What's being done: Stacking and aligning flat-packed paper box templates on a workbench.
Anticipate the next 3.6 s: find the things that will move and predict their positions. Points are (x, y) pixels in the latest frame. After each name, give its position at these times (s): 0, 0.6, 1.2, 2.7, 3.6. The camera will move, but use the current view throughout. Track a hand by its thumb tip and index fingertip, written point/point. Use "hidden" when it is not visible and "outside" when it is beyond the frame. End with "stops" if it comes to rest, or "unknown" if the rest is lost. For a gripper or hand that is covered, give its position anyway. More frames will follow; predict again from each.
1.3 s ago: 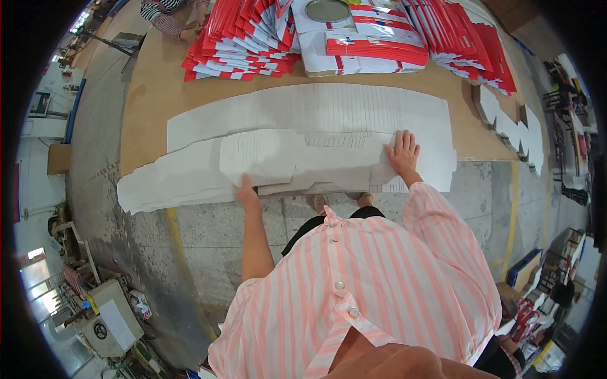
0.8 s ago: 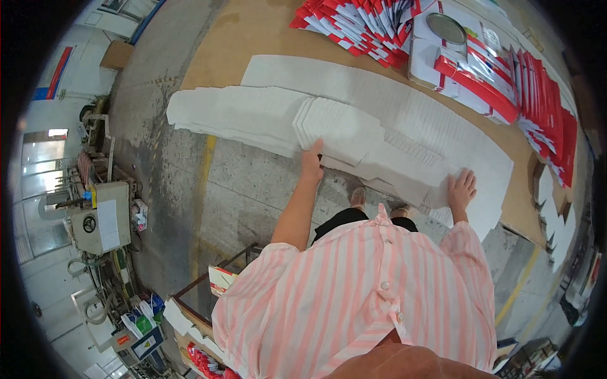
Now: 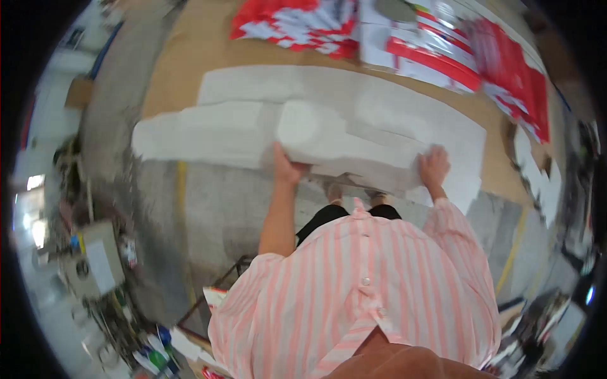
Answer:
stack of white cardboard box templates: (349, 151) (353, 149) (354, 149) (358, 152) (361, 153)
left hand: (284, 144)/(293, 138) (295, 145)/(295, 150) (295, 146)/(292, 153) (284, 132)/(287, 133) (289, 130)/(293, 130)

